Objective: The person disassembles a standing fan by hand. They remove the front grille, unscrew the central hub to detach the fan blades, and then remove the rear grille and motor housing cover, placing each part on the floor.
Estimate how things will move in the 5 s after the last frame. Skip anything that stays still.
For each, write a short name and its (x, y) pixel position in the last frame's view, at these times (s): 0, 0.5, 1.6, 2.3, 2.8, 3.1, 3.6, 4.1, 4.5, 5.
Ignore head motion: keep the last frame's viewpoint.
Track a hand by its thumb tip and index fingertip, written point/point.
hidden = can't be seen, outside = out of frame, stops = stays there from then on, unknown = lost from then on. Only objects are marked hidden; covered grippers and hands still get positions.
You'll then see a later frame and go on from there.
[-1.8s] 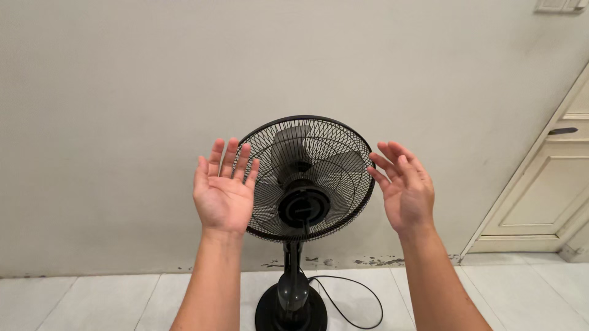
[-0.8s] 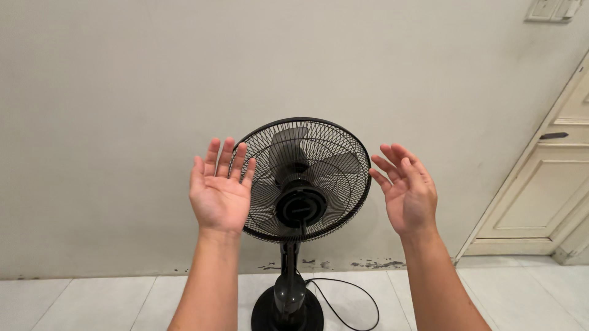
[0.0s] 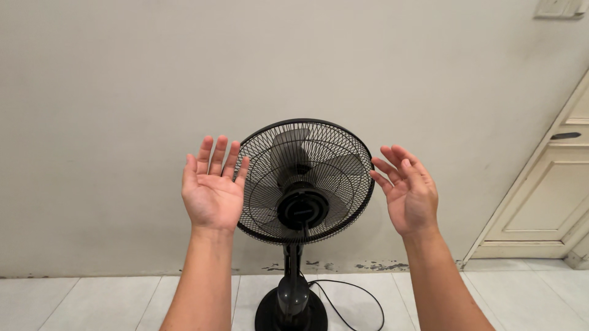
black wire front grille: (303, 187) (303, 187) (293, 189) (295, 191) (294, 190) (293, 190) (294, 189) (296, 189) (291, 188) (289, 186)
left hand: (189, 155)/(208, 141) (204, 149)/(218, 137) (232, 161)/(219, 153) (223, 154)/(218, 164) (220, 154)/(216, 165) (220, 156)/(215, 167) (228, 142)/(219, 158) (228, 145)/(218, 160) (217, 156)/(211, 161) (235, 169)/(210, 198)
right hand: (406, 161)/(395, 149) (389, 145)/(378, 137) (353, 140)/(355, 143) (361, 135)/(362, 147) (362, 128)/(366, 146) (361, 126)/(366, 143) (349, 126)/(356, 142) (351, 126)/(356, 139) (296, 114)/(312, 122) (300, 109)/(312, 121)

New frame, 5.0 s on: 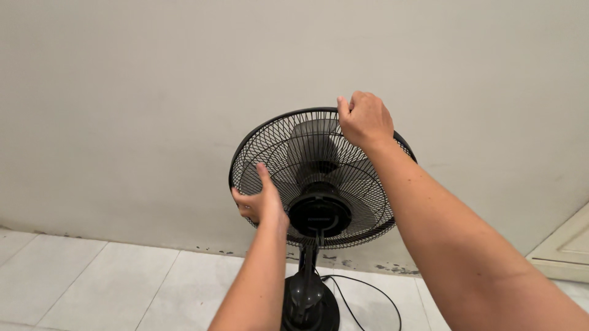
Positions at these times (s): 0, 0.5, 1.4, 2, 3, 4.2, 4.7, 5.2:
black wire front grille: (319, 186) (323, 186) (324, 188) (322, 186) (325, 188) (324, 190) (324, 190) (315, 210)
black plastic rim ring: (322, 177) (324, 178) (325, 179) (322, 179) (326, 180) (324, 182) (325, 183) (316, 208)
left hand: (261, 163)/(233, 190) (276, 189)/(274, 229) (307, 194)/(275, 229) (305, 198)/(274, 227) (310, 198)/(278, 230) (308, 201)/(275, 229) (309, 201)/(276, 230) (312, 214)/(270, 237)
right hand: (341, 99)/(353, 114) (350, 100)/(356, 110) (328, 102)/(339, 115) (331, 96)/(341, 111) (336, 102)/(342, 107) (327, 105)/(340, 114) (331, 103)/(340, 117) (330, 135)/(349, 149)

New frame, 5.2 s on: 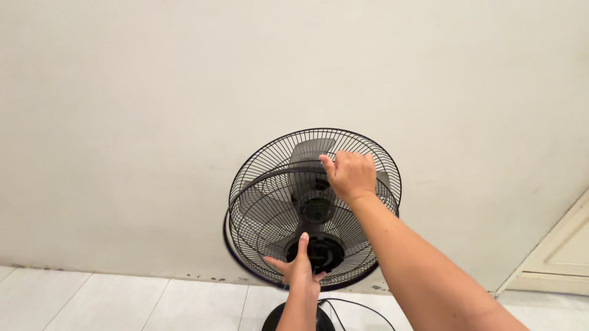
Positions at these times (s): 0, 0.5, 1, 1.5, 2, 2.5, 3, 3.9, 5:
black wire front grille: (308, 230) (299, 226) (268, 226) (235, 232) (216, 252) (199, 269) (136, 250) (100, 216) (132, 214)
black plastic rim ring: (309, 228) (300, 222) (270, 235) (237, 241) (212, 262) (132, 230) (74, 187) (103, 209) (130, 213)
left hand: (306, 234)/(264, 260) (293, 237)/(255, 257) (259, 243)/(227, 260) (199, 220)/(176, 224) (182, 172)/(181, 183) (129, 180)/(134, 177) (92, 200)/(110, 190) (82, 232)/(98, 223) (99, 269)/(100, 267)
right hand: (321, 156)/(339, 170) (297, 151)/(325, 166) (264, 180)/(284, 178) (240, 187)/(248, 182) (206, 210)/(215, 203) (188, 236)/(187, 217) (153, 248)/(147, 238) (149, 233)/(144, 234) (189, 243)/(188, 233)

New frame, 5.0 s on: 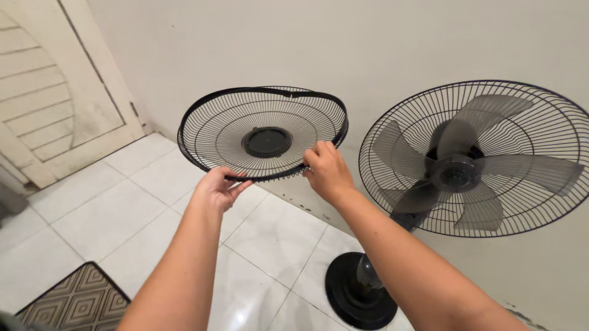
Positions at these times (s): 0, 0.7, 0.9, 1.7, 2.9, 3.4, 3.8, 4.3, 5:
black wire front grille: (264, 135) (263, 160) (270, 171) (297, 208) (303, 251) (301, 255) (297, 251) stops
black plastic rim ring: (263, 134) (262, 159) (271, 171) (298, 207) (305, 250) (298, 261) (295, 254) stops
left hand: (235, 173)/(235, 172) (230, 199)/(227, 186) (237, 210)/(234, 197) (266, 234)/(262, 233) (278, 274)/(279, 270) (277, 279)/(275, 275) (265, 271)/(264, 267) (244, 224)/(248, 221) (273, 171)/(283, 168)
right hand: (306, 173)/(308, 164) (301, 194)/(301, 198) (302, 212)/(303, 211) (316, 250)/(318, 245) (314, 285)/(320, 284) (314, 298)/(313, 301) (310, 289)/(316, 290) (302, 249)/(304, 246) (299, 197)/(301, 189)

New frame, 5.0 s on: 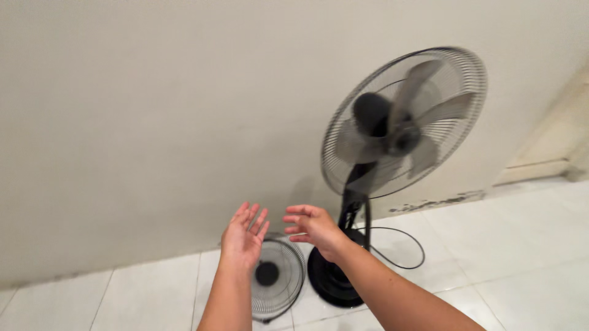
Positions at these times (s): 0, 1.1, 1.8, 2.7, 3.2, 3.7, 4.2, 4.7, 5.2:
translucent grey fan blade rotor: (403, 137) (403, 137) (390, 137) (395, 143) (390, 143) (388, 139) stops
black round hub nut: (407, 140) (407, 140) (404, 143) (388, 151) (386, 151) (399, 145) (392, 147) stops
left hand: (245, 211)/(246, 203) (375, 165)/(368, 156) (419, 148)/(398, 159) (391, 147)/(398, 161) (394, 148)/(396, 160) (407, 146)/(391, 158) (399, 143)/(385, 158) (401, 144)/(389, 161) (401, 142)/(390, 158)
right hand: (297, 218)/(289, 210) (438, 146)/(434, 132) (428, 132)/(418, 119) (432, 130)/(423, 127) (427, 131)/(416, 132) (429, 129)/(412, 126) (426, 123)/(413, 122) stops

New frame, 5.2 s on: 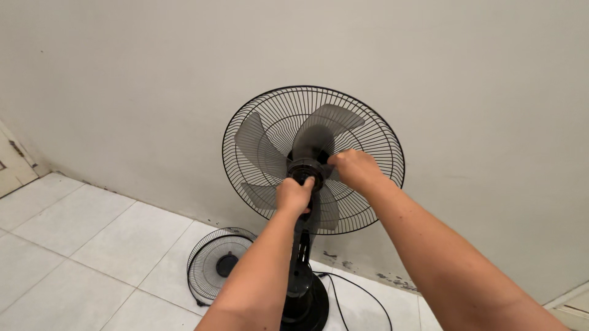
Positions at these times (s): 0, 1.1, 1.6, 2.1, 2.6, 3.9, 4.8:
left hand: (312, 177)/(302, 191) (309, 184)/(299, 185) (315, 176)/(301, 186) (316, 180)/(304, 170) (303, 172)/(300, 171) (311, 173)/(300, 174) (310, 177)/(295, 174)
right hand: (345, 168)/(330, 162) (347, 167)/(332, 162) (348, 164)/(330, 158) (346, 164)/(328, 159) (344, 166)/(326, 161) (342, 168)/(326, 162) (330, 189)/(328, 183)

